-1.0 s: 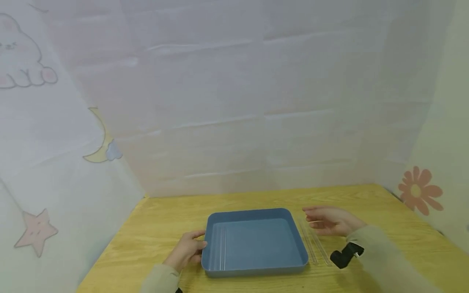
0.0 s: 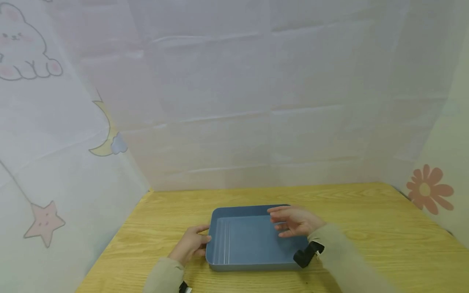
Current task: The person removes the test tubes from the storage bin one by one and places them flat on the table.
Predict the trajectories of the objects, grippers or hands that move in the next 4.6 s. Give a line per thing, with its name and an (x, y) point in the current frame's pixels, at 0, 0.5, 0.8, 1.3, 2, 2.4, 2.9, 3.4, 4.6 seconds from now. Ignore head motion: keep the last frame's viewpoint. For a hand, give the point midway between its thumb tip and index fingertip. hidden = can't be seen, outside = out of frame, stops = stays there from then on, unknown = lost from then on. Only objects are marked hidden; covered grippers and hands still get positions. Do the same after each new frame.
right hand: (274, 214) (265, 217) (260, 218) (253, 218) (244, 221) (240, 224) (238, 226) (231, 229) (231, 226)

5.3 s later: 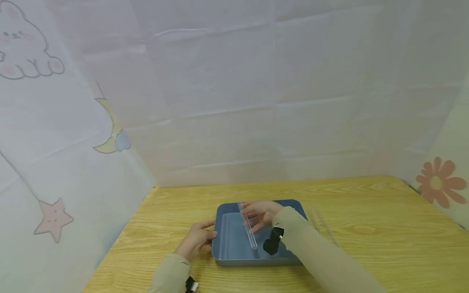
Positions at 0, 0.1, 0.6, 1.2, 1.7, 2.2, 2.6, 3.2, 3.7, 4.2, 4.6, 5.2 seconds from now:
clear test tube: (248, 226) (250, 225) (260, 222) (276, 220) (291, 220) (299, 222) (306, 221) (317, 223) (326, 224) (333, 224) (338, 225) (345, 226)
right hand: (246, 211) (248, 210) (260, 205) (274, 201) (289, 201) (297, 203) (304, 202) (313, 204) (321, 205) (331, 207) (332, 206) (342, 208)

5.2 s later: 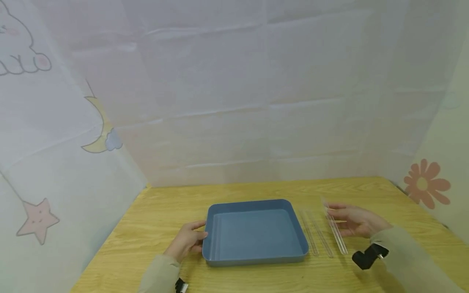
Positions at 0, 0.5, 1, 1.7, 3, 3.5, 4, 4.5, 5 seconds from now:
right hand: (331, 209) (336, 214) (334, 217) (333, 217) (334, 218) (331, 220) (333, 222) (334, 220) (333, 212)

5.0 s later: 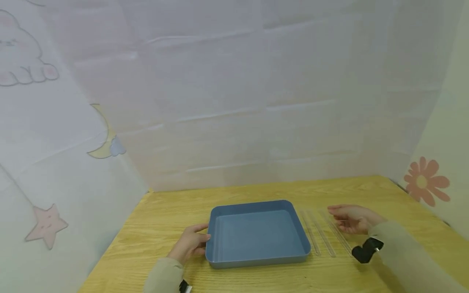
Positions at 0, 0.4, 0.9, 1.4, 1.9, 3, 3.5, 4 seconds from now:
right hand: (334, 212) (315, 207) (298, 203) (278, 204) (266, 206) (247, 213) (239, 217) (234, 223)

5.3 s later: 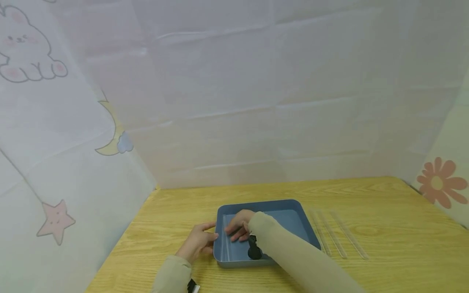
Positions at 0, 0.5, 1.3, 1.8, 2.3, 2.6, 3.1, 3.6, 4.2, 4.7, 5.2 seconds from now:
clear test tube: (226, 238) (228, 237) (237, 228) (248, 226) (260, 225) (266, 225) (274, 223) (283, 224) (296, 226) (305, 227) (314, 228)
right hand: (229, 233) (230, 230) (238, 218) (249, 211) (261, 207) (266, 208) (273, 205) (282, 206) (294, 207) (303, 208) (311, 209)

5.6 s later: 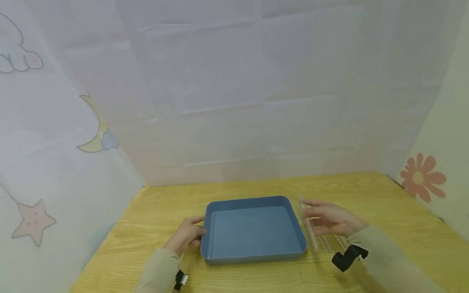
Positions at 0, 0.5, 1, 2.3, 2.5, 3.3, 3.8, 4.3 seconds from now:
clear test tube: (308, 225) (318, 225) (328, 224) (347, 224) (350, 225) (352, 229) stops
right hand: (306, 206) (315, 206) (324, 205) (345, 208) (349, 209) (349, 215) stops

